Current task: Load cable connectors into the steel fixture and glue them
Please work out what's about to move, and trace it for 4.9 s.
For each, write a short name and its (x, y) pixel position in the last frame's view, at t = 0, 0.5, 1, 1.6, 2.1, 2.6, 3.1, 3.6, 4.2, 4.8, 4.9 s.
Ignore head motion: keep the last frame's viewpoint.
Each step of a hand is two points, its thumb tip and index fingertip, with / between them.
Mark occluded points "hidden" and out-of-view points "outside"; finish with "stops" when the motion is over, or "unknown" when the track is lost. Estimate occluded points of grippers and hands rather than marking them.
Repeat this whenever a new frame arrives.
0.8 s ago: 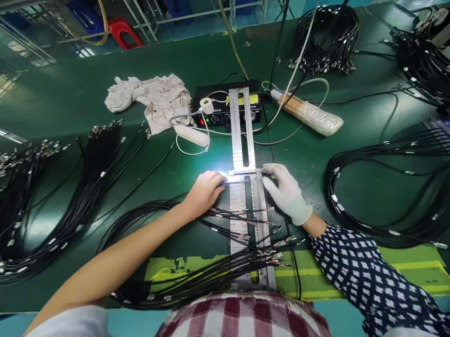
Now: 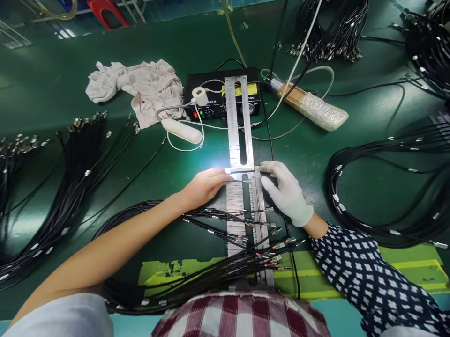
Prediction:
looped bunch of black cables with metal connectors: (169, 245) (167, 250) (162, 253) (166, 247) (167, 246) (164, 252) (164, 250) (167, 245) (167, 245) (165, 252) (165, 251)
left hand: (225, 182)/(233, 182) (221, 193)/(230, 186) (219, 190)/(220, 191) (216, 188)/(230, 186) (218, 189)/(232, 187) (222, 207)/(223, 206) (225, 194)/(231, 193) (225, 191)/(235, 192) (220, 195)/(233, 190) (209, 212)/(210, 210) (215, 216)/(218, 212)
right hand: (264, 177)/(258, 173) (265, 177)/(259, 174) (266, 180)/(261, 174) (264, 180)/(259, 176) (264, 180)/(259, 177) (268, 186)/(263, 181) stops

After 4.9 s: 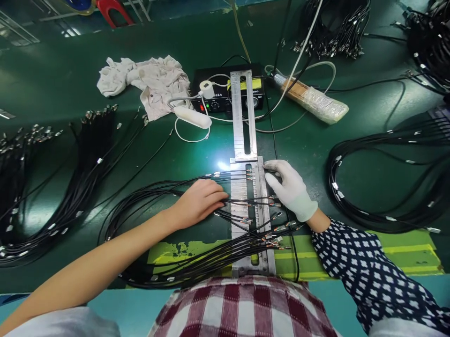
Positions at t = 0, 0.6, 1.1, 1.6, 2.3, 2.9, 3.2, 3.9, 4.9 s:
left hand: (219, 201)/(222, 199) (224, 185)/(225, 189) (225, 184)/(229, 186) (223, 188)/(233, 183) (227, 191)/(230, 193) (211, 188)/(229, 188) (211, 188)/(229, 188) (219, 189)/(230, 189) (245, 203)/(247, 200)
right hand: (268, 174)/(263, 170) (268, 174)/(262, 170) (268, 174)/(262, 169) (267, 174)/(262, 169) (277, 180)/(271, 173) stops

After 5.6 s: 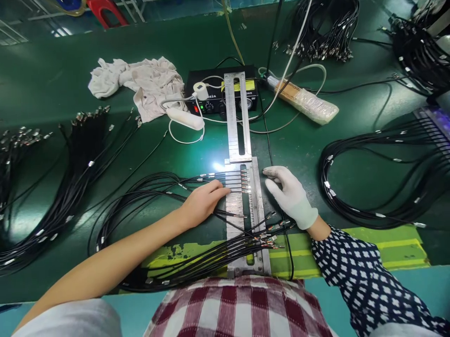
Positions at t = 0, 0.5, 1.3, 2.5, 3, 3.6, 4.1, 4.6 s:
left hand: (221, 194)/(230, 192) (218, 196)/(231, 192) (220, 192)/(225, 192) (218, 192)/(229, 188) (220, 202)/(221, 205) (224, 191)/(233, 192) (224, 195)/(233, 192) (215, 198)/(225, 194)
right hand: (269, 180)/(263, 175) (265, 180)/(261, 174) (264, 175)/(262, 165) (263, 175)/(259, 168) (264, 180)/(261, 171) (264, 180)/(260, 172) (264, 192)/(248, 191) (262, 191)/(247, 190)

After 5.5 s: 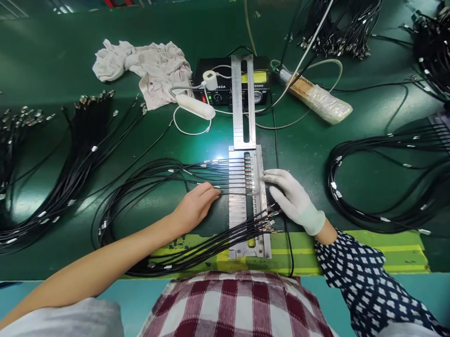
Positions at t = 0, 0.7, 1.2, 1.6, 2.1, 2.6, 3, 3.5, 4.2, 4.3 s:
looped bunch of black cables with metal connectors: (169, 213) (168, 210) (168, 208) (165, 214) (165, 218) (156, 195) (156, 195) (156, 192) (164, 184) (164, 184)
left hand: (216, 196)/(222, 195) (215, 196)/(233, 190) (217, 199)/(234, 193) (222, 208)/(235, 194) (217, 250)/(215, 242) (191, 221)/(190, 211) (171, 219)/(177, 218) (212, 201)/(216, 198) (218, 193)/(234, 192) (219, 194)/(234, 192)
right hand: (271, 187)/(261, 181) (271, 195)/(253, 192) (271, 193)/(254, 192) (271, 189)/(255, 190) (261, 266)/(268, 240) (274, 242)/(280, 203) (270, 216)/(272, 191) (266, 191)/(266, 177) (268, 186)/(266, 175) (268, 186)/(265, 175)

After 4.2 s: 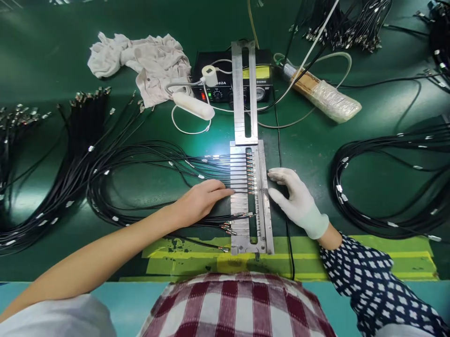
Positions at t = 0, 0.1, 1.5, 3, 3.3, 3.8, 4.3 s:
left hand: (218, 195)/(234, 194) (219, 196)/(235, 194) (232, 201)/(238, 199) (230, 206)/(238, 205) (230, 206)/(239, 203) (219, 219)/(225, 211) (224, 210)/(235, 206)
right hand: (270, 189)/(268, 177) (270, 188)/(267, 177) (271, 194)/(267, 186) (270, 193)/(267, 186) (271, 193)/(267, 186) (272, 200)/(268, 191) (272, 198)/(268, 191)

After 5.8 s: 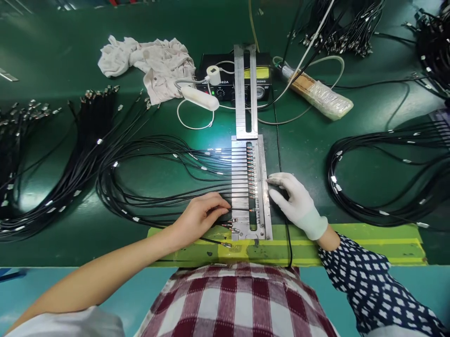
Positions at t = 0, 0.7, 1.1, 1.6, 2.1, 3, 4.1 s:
left hand: (226, 210)/(230, 212) (223, 205)/(237, 201) (216, 219)/(220, 213) (231, 210)/(242, 208) (236, 209)/(248, 208) (217, 223)/(219, 227) (228, 217)/(243, 212)
right hand: (271, 189)/(267, 182) (271, 188)/(267, 182) (272, 194)/(269, 187) (272, 194)/(268, 188) (272, 194)/(268, 188) (272, 200)/(269, 195) (272, 198)/(268, 194)

